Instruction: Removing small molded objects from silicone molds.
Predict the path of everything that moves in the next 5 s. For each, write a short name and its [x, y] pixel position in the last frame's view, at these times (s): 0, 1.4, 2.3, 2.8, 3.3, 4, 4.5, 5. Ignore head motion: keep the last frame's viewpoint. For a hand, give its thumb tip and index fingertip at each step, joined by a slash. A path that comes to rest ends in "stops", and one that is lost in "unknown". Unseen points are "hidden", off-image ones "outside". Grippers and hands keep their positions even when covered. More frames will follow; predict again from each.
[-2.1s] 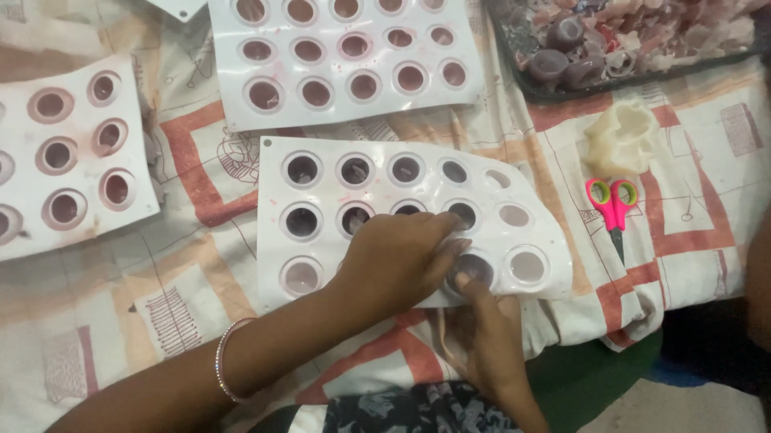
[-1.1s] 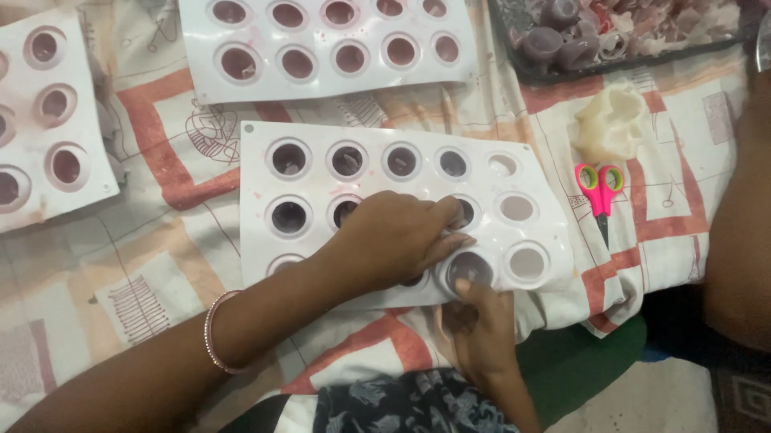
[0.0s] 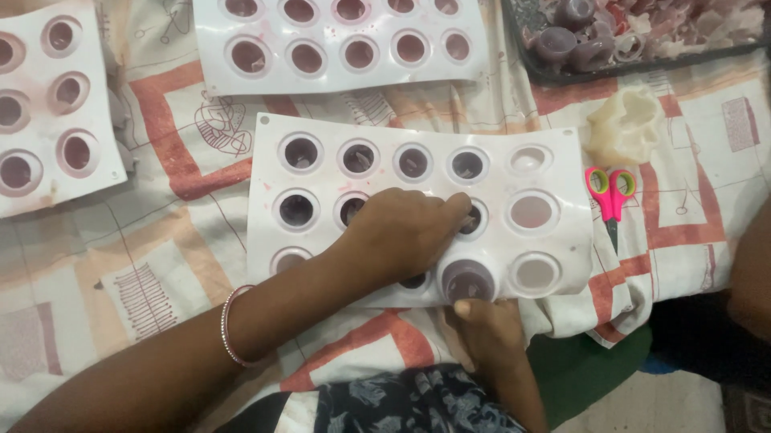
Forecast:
white silicone mold with dark purple fillings: [413, 214] [410, 216] [410, 213] [414, 222] [414, 222] [424, 227] [426, 226] [407, 214]
round purple molded piece: [467, 283] [472, 276] [474, 226] [489, 289] [478, 272] [618, 15] stops
left hand: [450, 225]/[450, 219] [457, 217]/[440, 213] [462, 196]/[485, 243] [524, 349]/[487, 253] [509, 293]/[471, 253] [361, 128]/[387, 102] [389, 148]/[376, 130] [418, 196]/[426, 148]
right hand: [466, 305]/[461, 258] [491, 291]/[473, 260] [508, 296]/[499, 308] [454, 300]/[513, 254] [457, 303]/[486, 242] [724, 150]/[698, 141] [556, 224]/[551, 225] [507, 262]/[517, 245]

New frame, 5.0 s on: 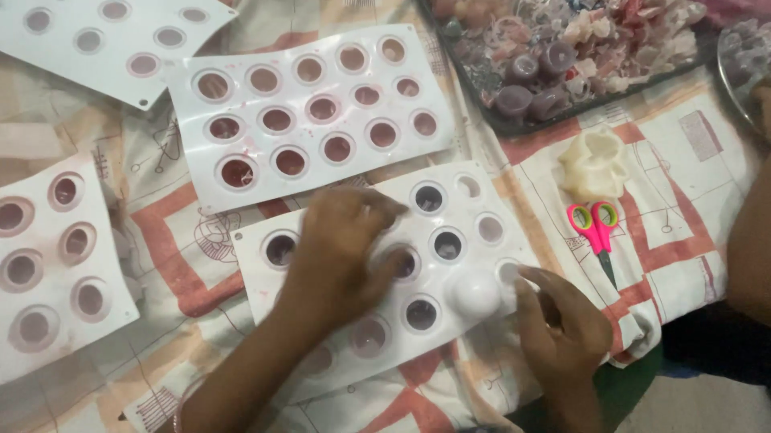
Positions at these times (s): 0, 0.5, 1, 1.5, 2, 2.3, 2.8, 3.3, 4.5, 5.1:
white silicone mold with dark purple fillings: [395, 271] [400, 268] [407, 260] [395, 261] [402, 261] [398, 265] [394, 268] [390, 264] [383, 268] [389, 273]
left hand: [402, 258]/[402, 211] [455, 314]/[471, 255] [450, 306]/[463, 258] [446, 308]/[469, 265] [451, 306]/[466, 286] [450, 316]/[461, 295] [448, 324]/[455, 300] [442, 325]/[452, 303] [396, 354]/[417, 295] [379, 351]/[386, 301]
right hand: [501, 298]/[508, 279] [495, 298]/[507, 255] [490, 307]/[485, 267] [491, 309]/[491, 250] [492, 310]/[471, 277] [497, 308]/[482, 291] [494, 323]/[478, 300] [504, 314]/[493, 285] [497, 328]/[493, 271] [417, 378]/[435, 290]

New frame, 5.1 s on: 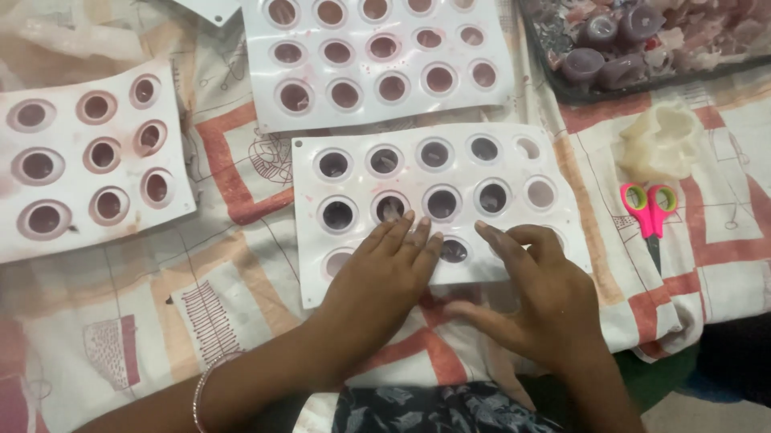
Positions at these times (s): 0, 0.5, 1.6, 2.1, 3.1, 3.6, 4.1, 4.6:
white silicone mold with dark purple fillings: [440, 209] [448, 196] [430, 205] [431, 205] [432, 205] [431, 197] [433, 196] [438, 213]
round purple molded piece: [452, 251] [452, 251] [451, 238] [457, 235] [457, 241] [448, 234] [456, 219] [446, 211]
left hand: [419, 281]/[433, 234] [466, 338]/[507, 226] [410, 250]/[421, 214] [414, 242]/[416, 222] [454, 290]/[411, 251] [420, 273]/[411, 253] [429, 270]/[420, 246] [451, 302]/[418, 246]
right hand: [452, 307]/[485, 224] [531, 166]/[506, 151] [474, 272]/[471, 220] [461, 261]/[496, 239] [443, 282]/[493, 273] [454, 273]/[481, 260] [458, 258]/[485, 270] [471, 282]/[509, 260]

